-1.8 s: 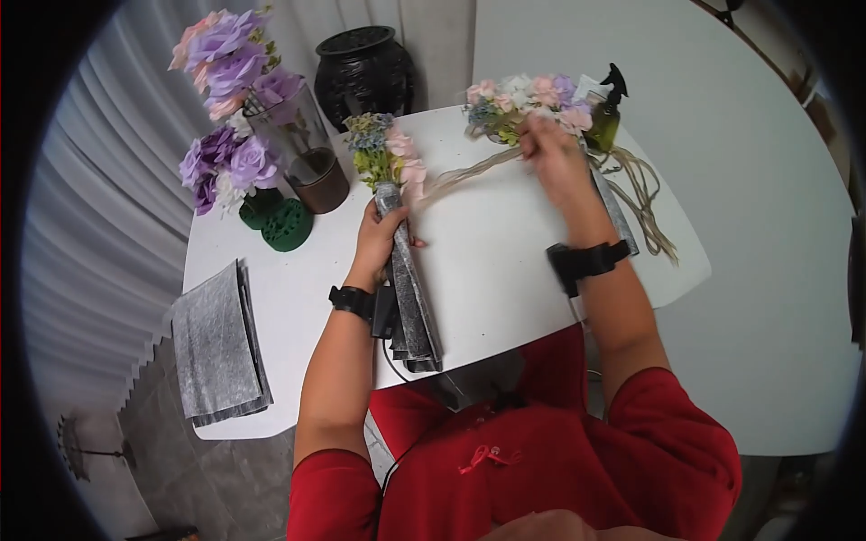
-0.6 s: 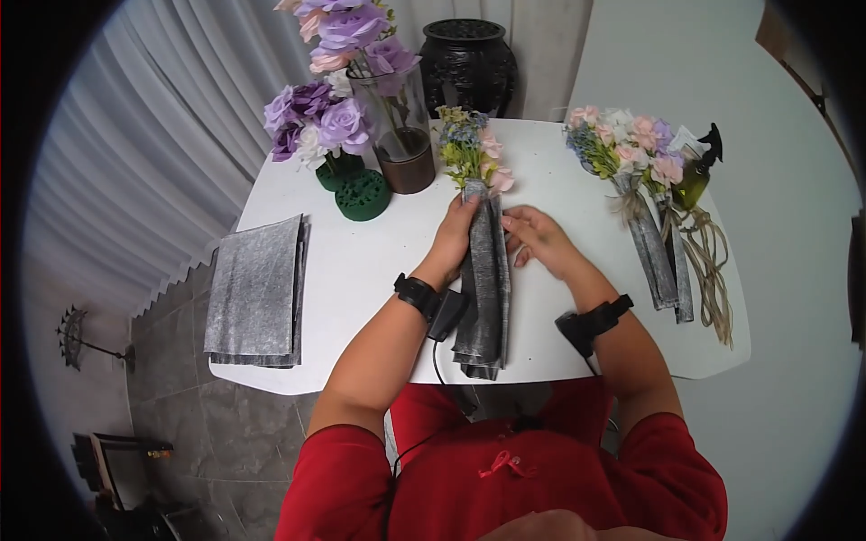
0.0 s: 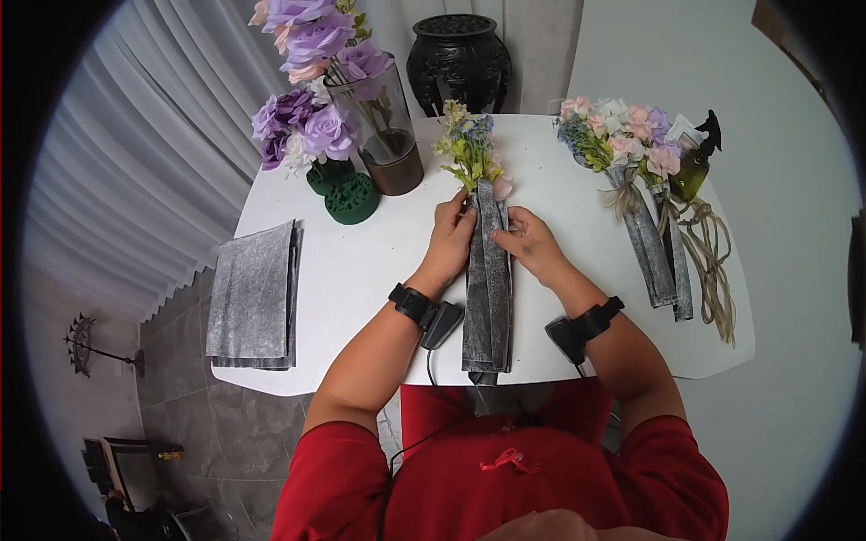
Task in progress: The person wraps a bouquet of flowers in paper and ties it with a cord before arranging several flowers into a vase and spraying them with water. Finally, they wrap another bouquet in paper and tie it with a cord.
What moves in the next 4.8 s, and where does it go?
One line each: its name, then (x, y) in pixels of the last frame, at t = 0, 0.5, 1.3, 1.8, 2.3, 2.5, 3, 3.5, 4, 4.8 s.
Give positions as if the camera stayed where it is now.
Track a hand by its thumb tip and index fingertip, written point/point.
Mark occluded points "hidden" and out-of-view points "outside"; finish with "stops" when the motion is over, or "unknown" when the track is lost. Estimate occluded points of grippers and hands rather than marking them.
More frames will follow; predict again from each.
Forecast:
bunch of pink roses and blue flowers: (474, 154) (473, 157) (502, 149) (516, 148) (519, 157) stops
dark grey wrapping paper: (489, 280) (503, 284) (515, 274) (532, 265) (486, 269) (478, 267) (480, 269) (508, 256) (515, 267) (513, 270)
left hand: (471, 212)/(466, 185) (507, 244)/(467, 192) (495, 235)/(471, 192) (504, 255)/(508, 228) (457, 201)/(486, 219) (438, 192)/(484, 210) (476, 231)/(483, 219) (468, 220)/(472, 211) (439, 235)/(432, 208) (491, 268)/(497, 247)
right hand: (491, 230)/(492, 216) (499, 219)/(495, 216) (530, 207)/(524, 206) (547, 193)/(541, 192) (502, 225)/(507, 212) (495, 237)/(509, 214) (515, 221)/(515, 207) (562, 213)/(564, 185) (583, 224)/(592, 189) (533, 253)/(568, 238)

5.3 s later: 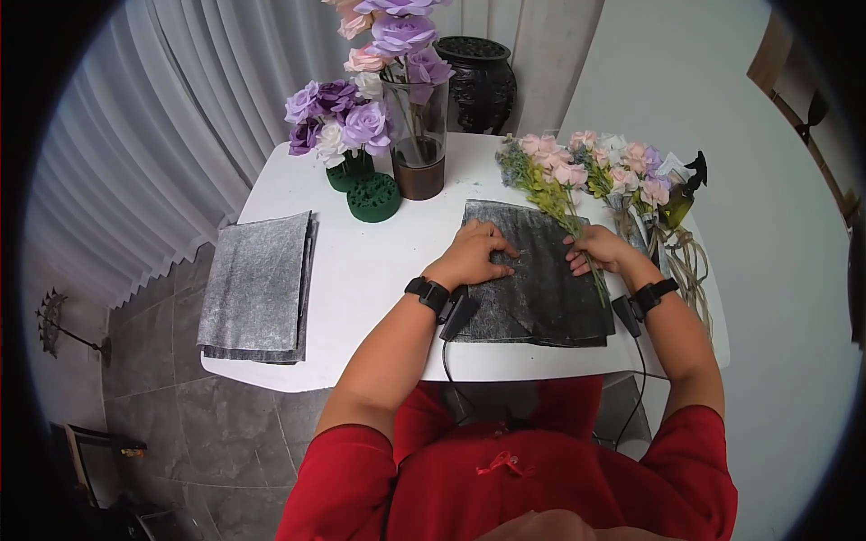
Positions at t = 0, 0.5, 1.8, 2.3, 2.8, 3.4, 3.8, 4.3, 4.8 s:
bunch of pink roses and blue flowers: (549, 187) (641, 120) (568, 96) (601, 99) (591, 101) (597, 71) (645, 34) (632, 3) outside
left hand: (509, 274)/(513, 257) (509, 274)/(514, 256) (503, 219)/(508, 234) (496, 219)/(495, 228) (481, 210)/(476, 214) (486, 210)/(478, 201) (445, 123)/(436, 110) (437, 49)/(427, 45) (422, 22)/(421, 29)
right hand: (570, 246)/(568, 246) (607, 191)/(597, 204) (517, 171)/(510, 181) (567, 119)/(555, 116) (574, 103)/(570, 101) (575, 74)/(586, 79) (622, 34)/(621, 40) outside outside

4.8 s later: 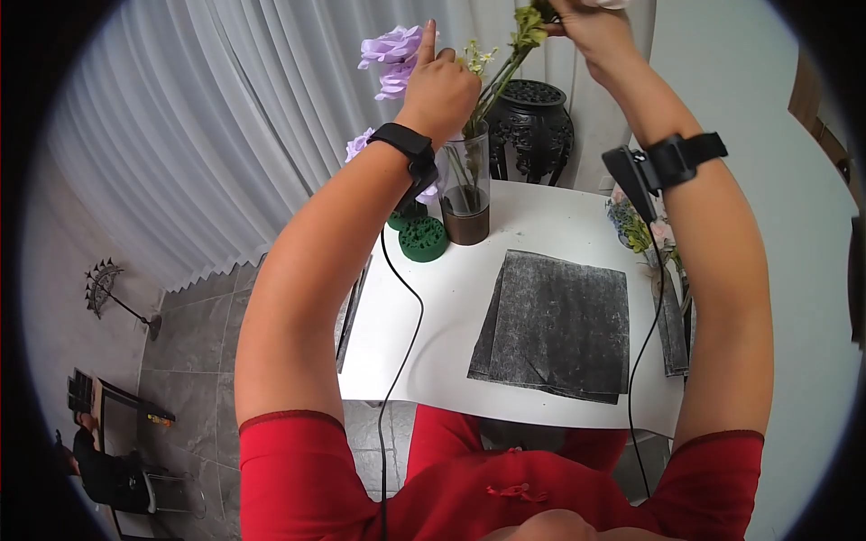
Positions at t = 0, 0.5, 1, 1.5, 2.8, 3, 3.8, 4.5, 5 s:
bunch of pink roses and blue flowers: (539, 19) (463, 69) (464, 98) (474, 111) stops
dark grey wrapping paper: (555, 325) (555, 325) (555, 325) (556, 325) (313, 291) (311, 297) (326, 311) (362, 338) (385, 340)
stack of silver-grey paper sheets: (309, 306) (309, 306) (309, 306) (309, 306) (309, 306) (309, 306) (328, 323) (369, 355) (398, 366)
left hand: (454, 87)/(455, 92) (437, 98)/(433, 102) (449, 239)/(453, 230) (486, 294)/(481, 273) (263, 261)/(264, 250) (267, 280)/(267, 268) (280, 284)/(271, 280) (309, 306)/(302, 306) (358, 352)/(335, 317)
right hand: outside (453, 102)/(461, 86) (451, 143)/(472, 116) (613, 277)/(615, 272) (636, 279)/(630, 277) stops

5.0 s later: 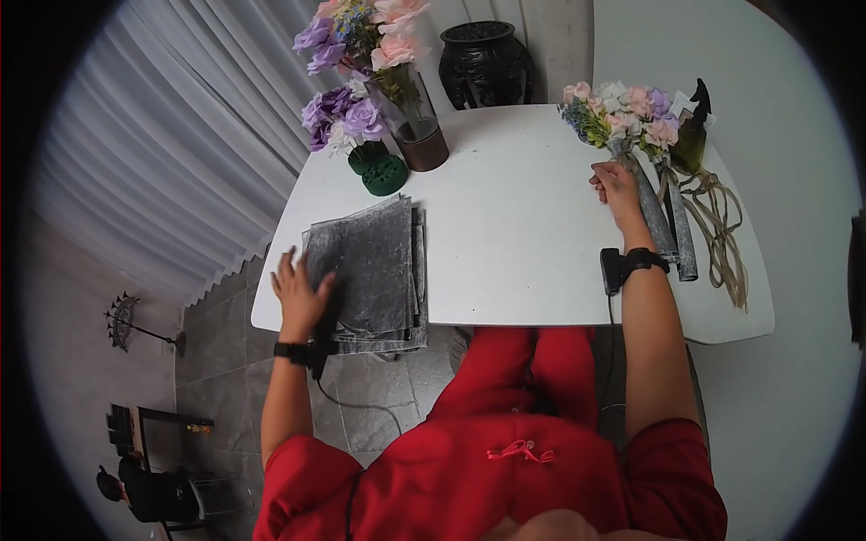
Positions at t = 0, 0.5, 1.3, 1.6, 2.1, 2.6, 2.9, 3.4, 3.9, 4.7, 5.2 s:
dark grey wrapping paper: (360, 270) (345, 263) (348, 267) (348, 267) (348, 267) (348, 267) (343, 268) (322, 270) stops
stack of silver-grey paper sheets: (368, 287) (356, 275) (361, 276) (361, 276) (361, 276) (361, 276) (352, 277) (331, 276) stops
left hand: (334, 284)/(309, 256) (378, 330)/(369, 282) (542, 342)/(551, 293) (558, 400)/(588, 348) (583, 347)/(598, 324) (471, 249)/(482, 224) (409, 253)/(417, 226) (413, 236)/(417, 213) (492, 175)/(500, 180) (492, 184)/(497, 189) (492, 185)/(495, 188)
right hand: (596, 169)/(592, 168) (595, 169)/(592, 168) (593, 169)/(589, 169) (591, 170)/(589, 171) (593, 171)/(589, 173) (591, 170)/(588, 170) (592, 169)/(589, 169) (593, 170)/(589, 169) (595, 168)/(590, 169) (606, 160)/(606, 163) (615, 185)/(635, 177)

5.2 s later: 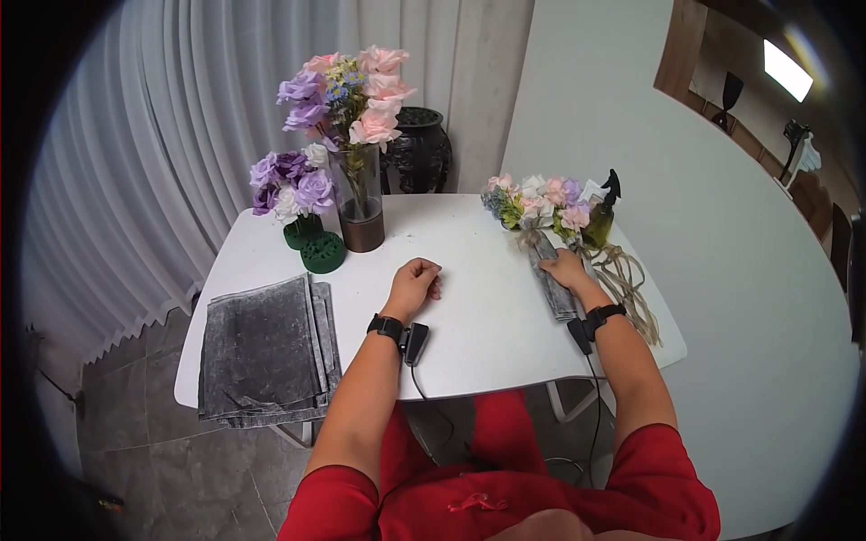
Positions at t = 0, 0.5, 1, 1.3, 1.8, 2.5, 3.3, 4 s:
pink and white bouquet in grey paper: (534, 242) (446, 269) (438, 266) stops
beige raffia cord: (529, 239) (440, 277) (436, 270) (449, 269) (445, 270) (455, 273) (460, 261) (469, 250)
right hand: (538, 265)/(554, 256) (459, 286)/(464, 302) (447, 280)/(453, 268) (464, 270)/(459, 263) (468, 274)/(466, 273) (454, 278)/(458, 265) (459, 264)/(459, 259) (526, 225)/(516, 239)

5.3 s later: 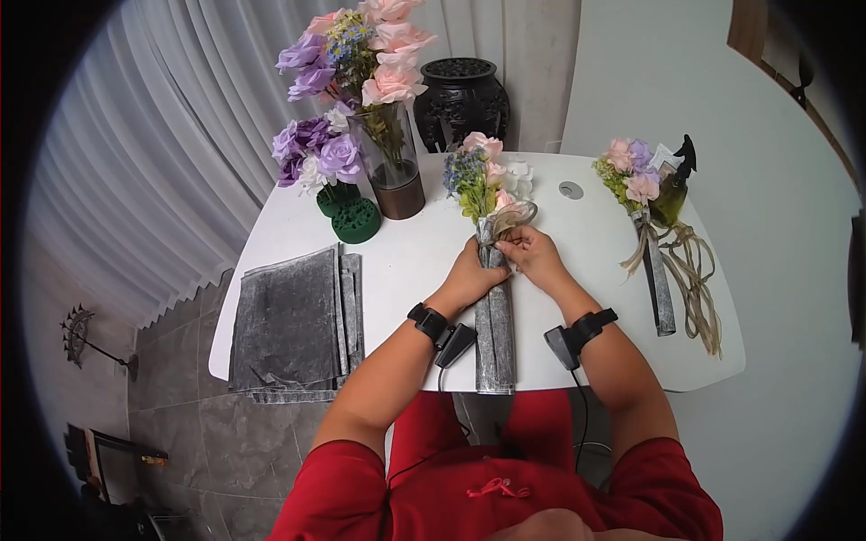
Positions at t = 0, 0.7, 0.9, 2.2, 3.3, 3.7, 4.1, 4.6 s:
beige raffia cord: (510, 220) (511, 232) (517, 237) (500, 230) (504, 228) (580, 217) (571, 208) (589, 234)
left hand: (507, 269)/(492, 242) (509, 275)/(498, 244) (512, 283)/(502, 246) (507, 263)/(492, 234) (498, 259)/(496, 237) (487, 247)/(480, 234) (479, 229)/(488, 239) (488, 243)/(492, 227)
right hand: (500, 243)/(504, 243) (504, 252)/(508, 250) (513, 257)/(515, 258) (500, 247)/(502, 244) (531, 224)/(530, 231) (620, 205)/(616, 209) (603, 205)/(615, 196) (510, 233)/(507, 237)

